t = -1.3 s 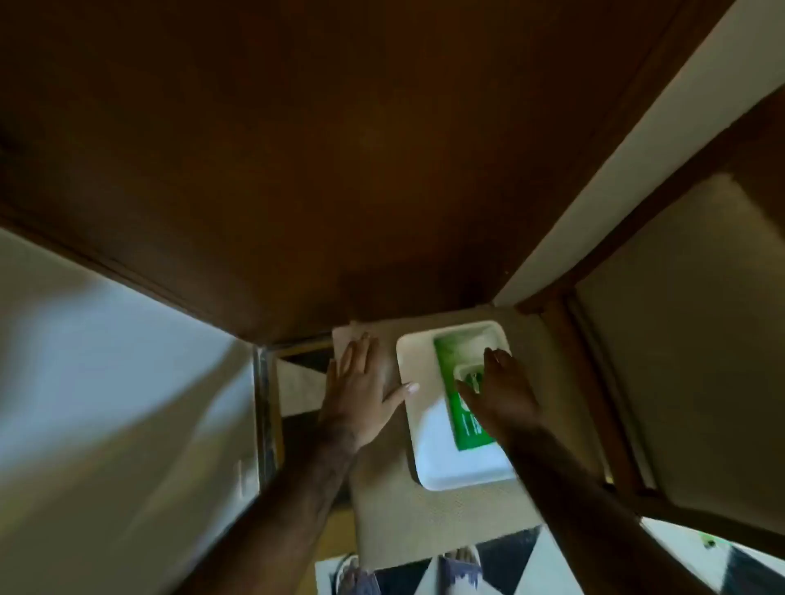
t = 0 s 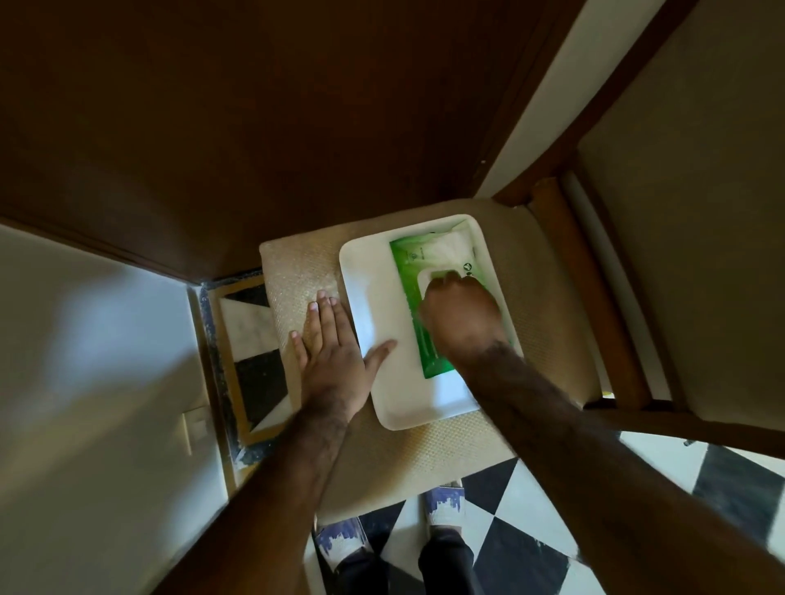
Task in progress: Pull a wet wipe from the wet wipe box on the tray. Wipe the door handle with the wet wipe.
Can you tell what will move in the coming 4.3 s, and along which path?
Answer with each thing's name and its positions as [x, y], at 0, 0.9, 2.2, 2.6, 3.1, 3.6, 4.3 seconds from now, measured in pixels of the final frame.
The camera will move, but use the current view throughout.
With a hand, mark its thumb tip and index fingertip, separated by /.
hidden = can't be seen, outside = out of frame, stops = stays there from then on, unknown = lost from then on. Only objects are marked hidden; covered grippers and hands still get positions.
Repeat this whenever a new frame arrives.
green wet wipe pack: [444, 298] [452, 302] [422, 337] stops
left hand: [393, 337]/[327, 296] [431, 286]/[421, 276] unknown
right hand: [439, 302]/[442, 297] [487, 286]/[481, 270] unknown

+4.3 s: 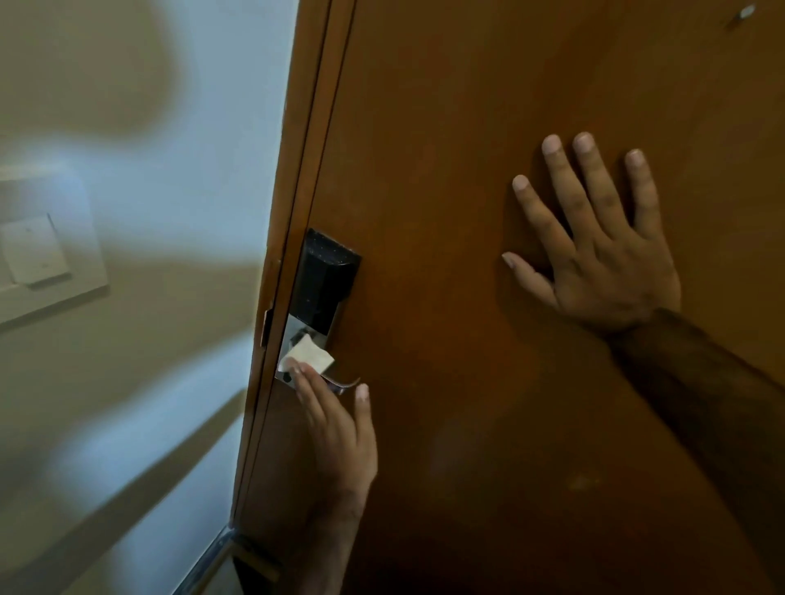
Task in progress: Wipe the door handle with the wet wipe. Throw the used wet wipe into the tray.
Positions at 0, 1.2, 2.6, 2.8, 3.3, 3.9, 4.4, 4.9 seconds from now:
white wet wipe: [307, 356] [310, 369] [318, 393] [320, 416] [371, 442] outside outside outside
left hand: [363, 384]/[305, 358] [372, 397]/[316, 368] [311, 400]/[302, 392] [303, 420]/[302, 411] [354, 443]/[361, 425] outside outside outside
right hand: [517, 247]/[539, 165] [518, 247]/[542, 162] [517, 244]/[539, 161] [515, 247]/[536, 165] [384, 443]/[381, 414] outside outside outside

